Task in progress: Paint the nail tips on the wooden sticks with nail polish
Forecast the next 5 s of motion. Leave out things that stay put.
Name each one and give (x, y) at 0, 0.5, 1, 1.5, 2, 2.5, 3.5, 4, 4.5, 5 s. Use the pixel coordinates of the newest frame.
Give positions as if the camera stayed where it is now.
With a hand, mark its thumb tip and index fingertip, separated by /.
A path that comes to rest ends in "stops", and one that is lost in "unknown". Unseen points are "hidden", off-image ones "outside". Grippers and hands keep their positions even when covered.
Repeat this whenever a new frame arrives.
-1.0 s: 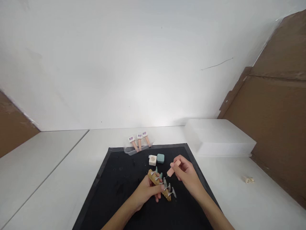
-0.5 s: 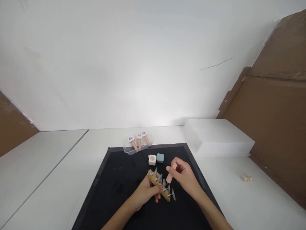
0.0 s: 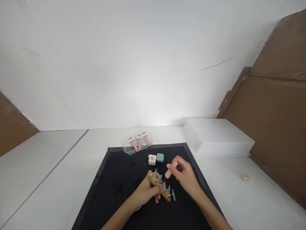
right hand: (168, 163)/(175, 171) (171, 159)/(176, 166) (171, 162)/(172, 163) (166, 164)/(171, 172) (164, 167)/(169, 176) (166, 167)/(173, 178) (173, 160)/(172, 165) (166, 172)/(171, 181) (170, 166)/(170, 173) (167, 167)/(169, 176)

